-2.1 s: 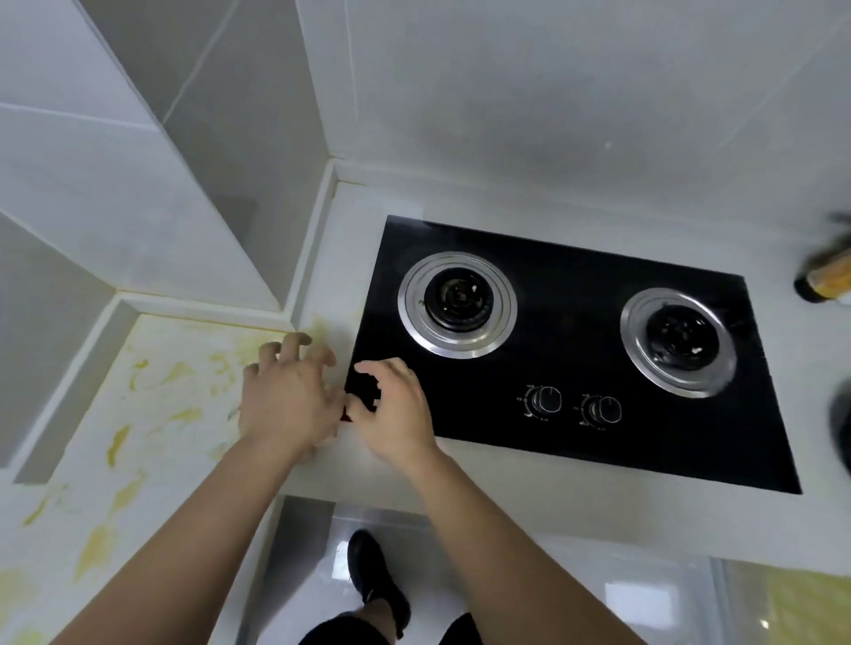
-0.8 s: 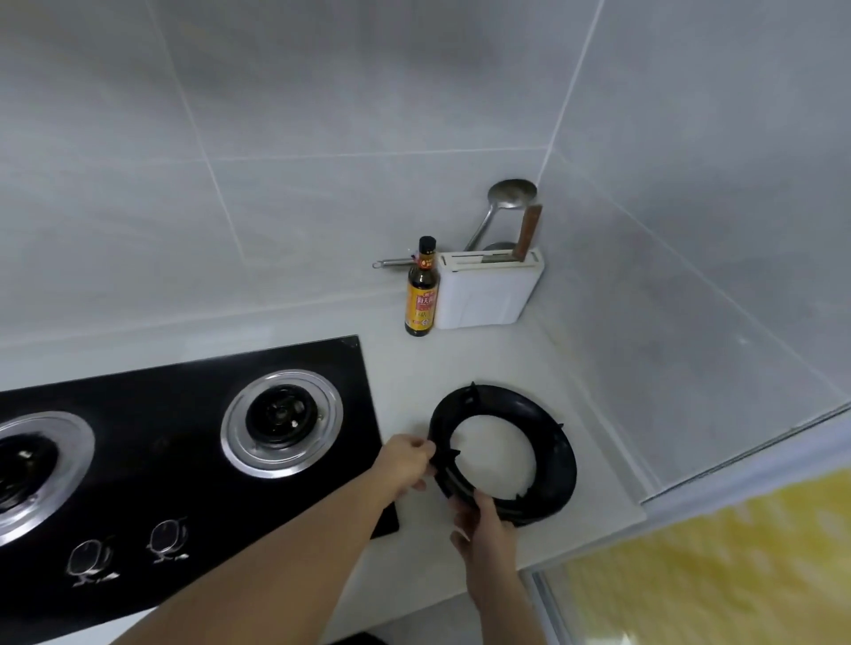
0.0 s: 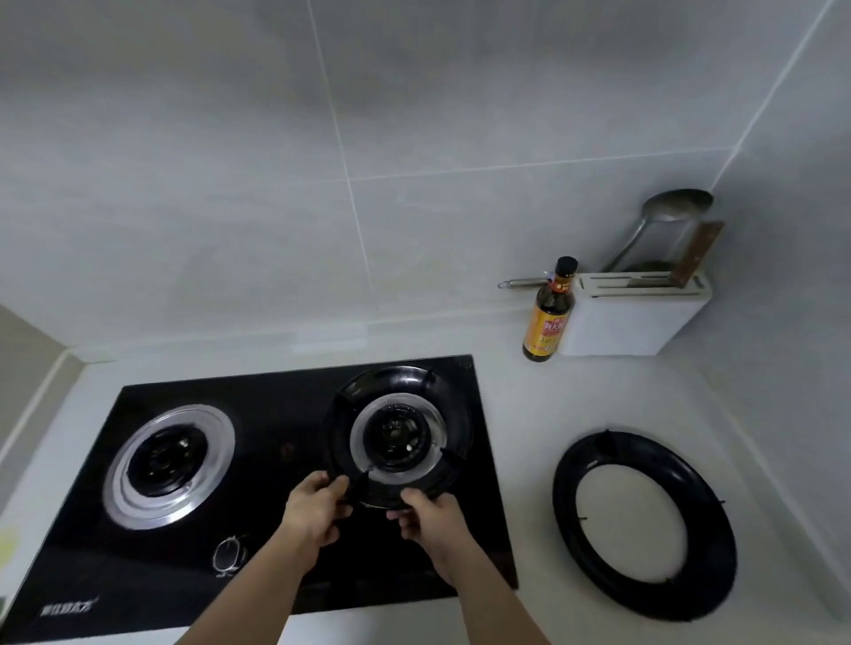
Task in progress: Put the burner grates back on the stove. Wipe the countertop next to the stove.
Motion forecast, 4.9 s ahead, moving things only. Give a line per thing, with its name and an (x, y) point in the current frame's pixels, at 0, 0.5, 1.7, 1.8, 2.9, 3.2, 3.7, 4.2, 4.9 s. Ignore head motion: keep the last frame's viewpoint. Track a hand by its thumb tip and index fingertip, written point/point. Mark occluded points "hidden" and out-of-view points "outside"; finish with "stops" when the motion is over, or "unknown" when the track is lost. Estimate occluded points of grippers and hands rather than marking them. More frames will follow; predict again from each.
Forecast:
black ring burner grate: (644, 524) (644, 524) (590, 465) (538, 441) (142, 456) (144, 457) (139, 459) (139, 459) hidden
cream cloth with red label: outside outside outside outside outside outside outside outside (548, 500)
left hand: (345, 482)/(338, 491) (348, 477)/(337, 472) (516, 492)/(518, 481) (466, 480)/(468, 471) (94, 528)/(89, 519) (87, 518)/(90, 515) outside outside (582, 542)/(552, 445)
right hand: (403, 496)/(391, 502) (399, 485)/(391, 503) (573, 539)/(556, 544) (527, 516)/(509, 524) (153, 515)/(147, 520) (149, 516)/(152, 524) (47, 591)/(42, 608) (61, 548)/(47, 572) (533, 484)/(510, 468)

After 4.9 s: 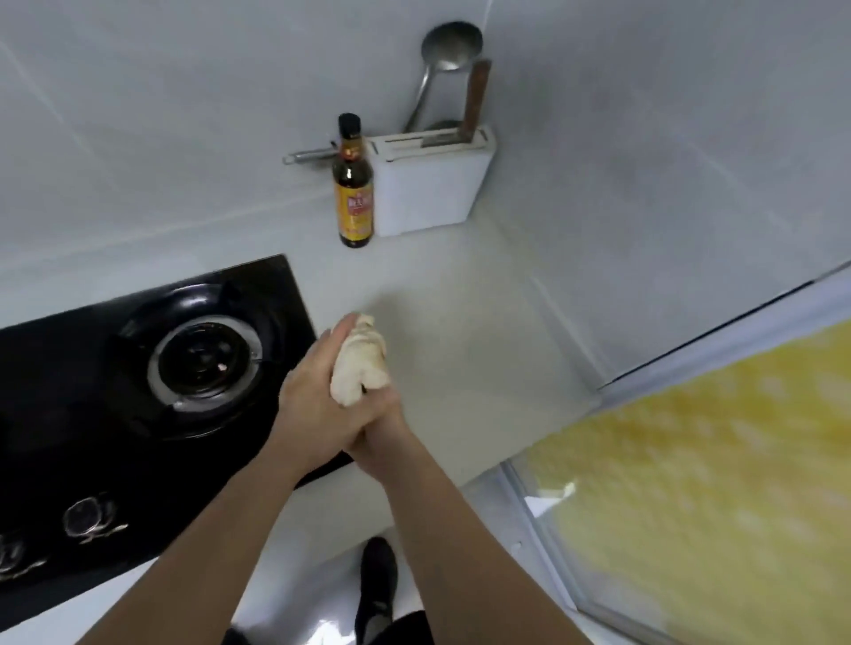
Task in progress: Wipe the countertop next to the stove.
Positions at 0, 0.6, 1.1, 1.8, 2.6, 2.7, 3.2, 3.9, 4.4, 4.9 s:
cream cloth with red label: (359, 366) (390, 348) (376, 323) (453, 428) (401, 414) (385, 366) (468, 350) (577, 399) (467, 419) outside
left hand: (391, 391)/(356, 313) (408, 359)/(376, 324) (397, 343)/(391, 314) (452, 474)/(479, 447) (397, 456)/(424, 419) (394, 403)/(404, 366) (477, 375)/(480, 343) (583, 428)/(602, 405) (472, 423)/(486, 394) (7, 584)/(7, 514)
right hand: (350, 357)/(331, 351) (438, 389)/(432, 394) (481, 378)/(466, 376) (554, 404)/(533, 399) (495, 390)/(472, 392) (490, 393)/(467, 396) (541, 409)/(521, 402) (623, 444)/(591, 437) (496, 408)/(478, 416) (16, 508)/(65, 518)

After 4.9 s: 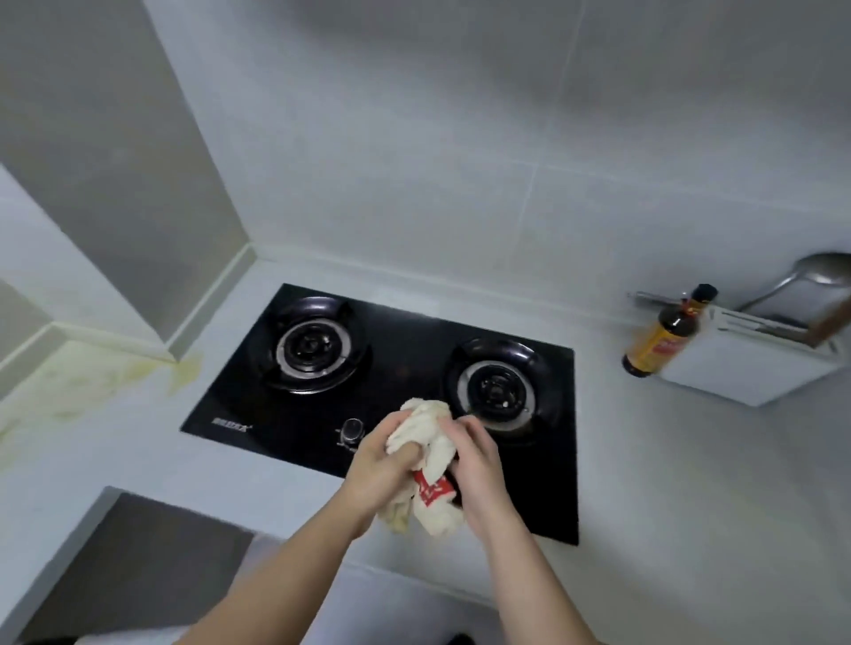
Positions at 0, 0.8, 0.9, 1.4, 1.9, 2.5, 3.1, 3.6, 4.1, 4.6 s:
cream cloth with red label: (423, 465) (174, 475) (177, 472) (396, 533) (461, 541) (137, 478) (208, 316) (213, 333) (146, 429) outside
left hand: (419, 458)/(433, 422) (190, 498)/(193, 464) (193, 492)/(195, 460) (396, 578)/(421, 536) (459, 592)/(480, 547) (147, 495)/(152, 459) (213, 329)/(215, 300) (227, 339)/(225, 326) (142, 484)/(147, 451) outside
right hand: (437, 422)/(439, 442) (214, 481)/(216, 495) (249, 502)/(229, 511) (432, 562)/(418, 564) (501, 557)/(468, 579) (133, 471)/(117, 492) (211, 428)/(185, 443) (219, 403)/(198, 411) (167, 406)/(157, 415) outside

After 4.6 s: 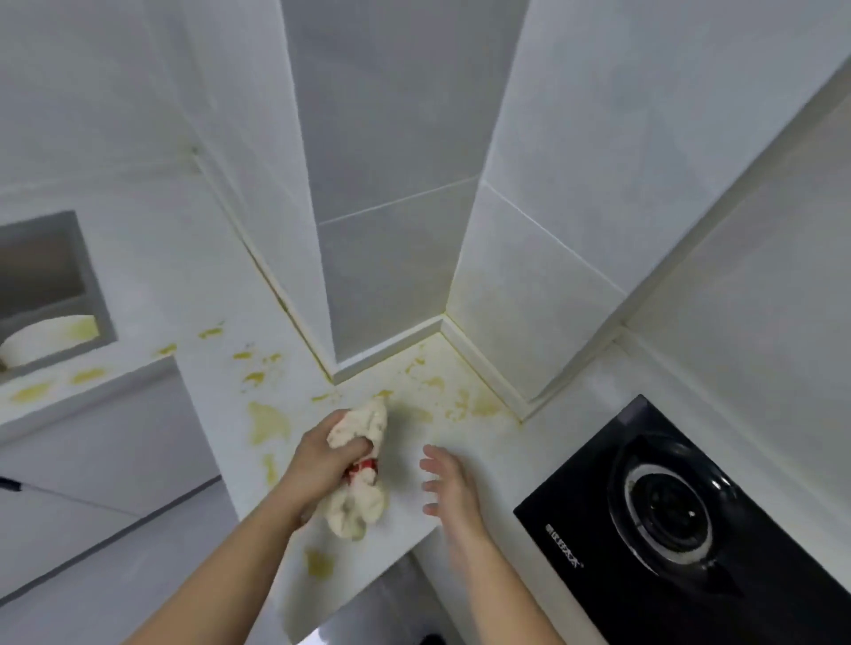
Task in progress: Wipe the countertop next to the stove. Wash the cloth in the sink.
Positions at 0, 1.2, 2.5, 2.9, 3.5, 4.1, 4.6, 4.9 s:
cream cloth with red label: (356, 468) outside hidden outside outside outside outside outside
left hand: (371, 448)/(370, 422) outside unknown
right hand: (432, 449)/(420, 449) outside unknown

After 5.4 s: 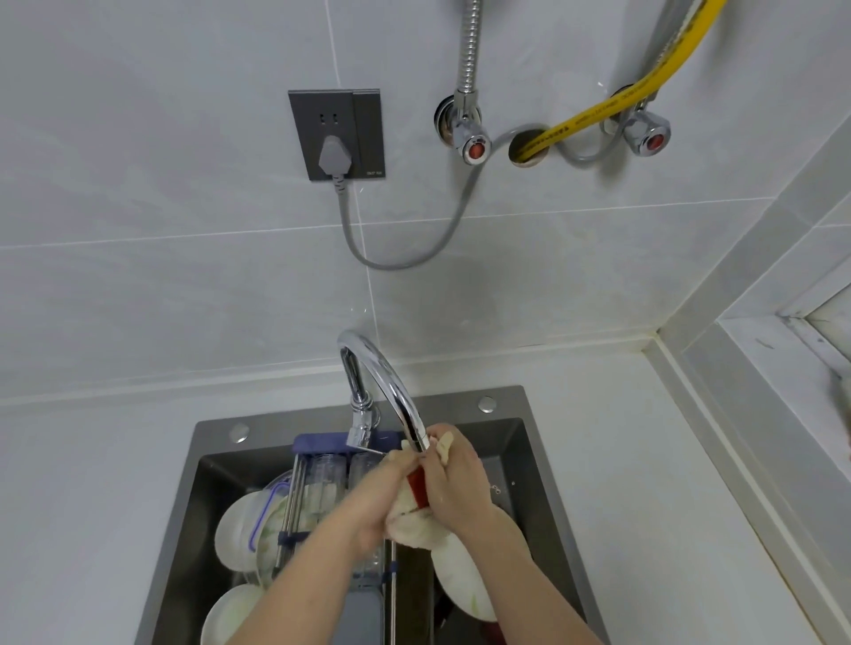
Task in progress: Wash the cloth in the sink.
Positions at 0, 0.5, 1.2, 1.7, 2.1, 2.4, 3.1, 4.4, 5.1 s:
cream cloth with red label: (418, 495) (439, 481) (416, 501) (411, 494) (417, 509) (421, 484) (437, 506) (443, 495) (432, 493)
left hand: (416, 448)/(431, 466) (439, 422)/(426, 427) (431, 437)/(413, 450) (414, 442)/(419, 452) (418, 444)/(422, 464) (398, 445)/(417, 468) (413, 456)/(427, 462) (441, 452)/(428, 428) (418, 459)/(425, 461)
right hand: (430, 437)/(422, 445) (487, 452)/(473, 470) (445, 453)/(428, 473) (419, 437)/(411, 445) (445, 456)/(428, 471) (446, 436)/(440, 439) (466, 497)/(456, 490) (462, 455)/(434, 472) (442, 448)/(425, 466)

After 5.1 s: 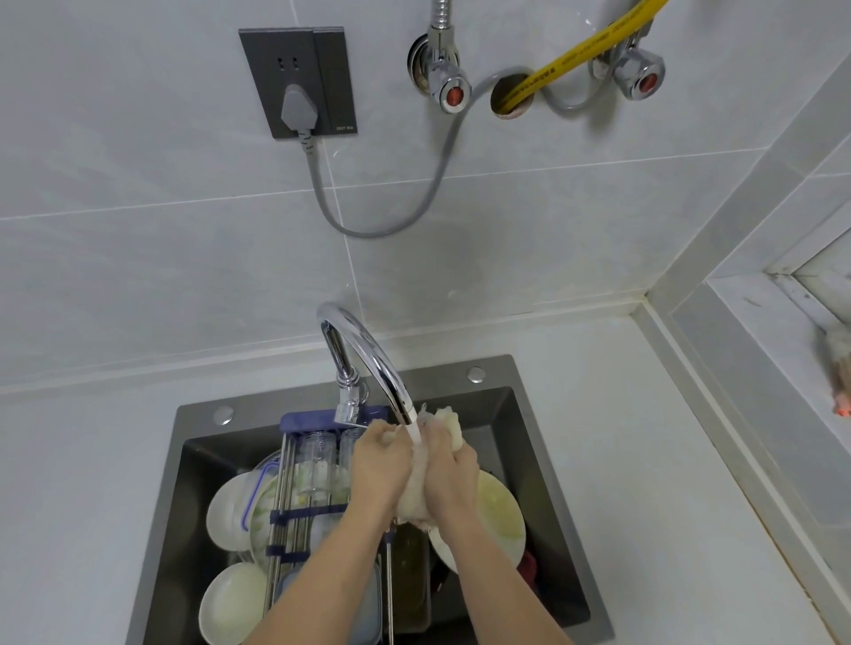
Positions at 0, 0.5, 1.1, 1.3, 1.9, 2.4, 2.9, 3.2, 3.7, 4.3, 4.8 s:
cream cloth with red label: (423, 465) (413, 457) (417, 457) (422, 462) (418, 462) (422, 471) (433, 459) (431, 469) (417, 447) (398, 460) (436, 467)
left hand: (407, 432)/(414, 434) (400, 420)/(381, 424) (388, 438)/(379, 429) (399, 433)/(391, 414) (405, 441)/(401, 425) (399, 444)/(417, 430) (388, 449)/(420, 435) (413, 470)/(401, 455) (342, 396)/(357, 407) (347, 417)/(384, 414) (403, 475)/(397, 484)
right hand: (431, 420)/(415, 439) (427, 420)/(424, 420) (444, 489)/(447, 481) (476, 473)/(487, 452) (440, 470)/(443, 429) (458, 422)/(454, 437) (471, 382)/(446, 401) (463, 378)/(475, 404) (514, 427)/(525, 452) (418, 466)/(416, 443) (451, 417)/(430, 414)

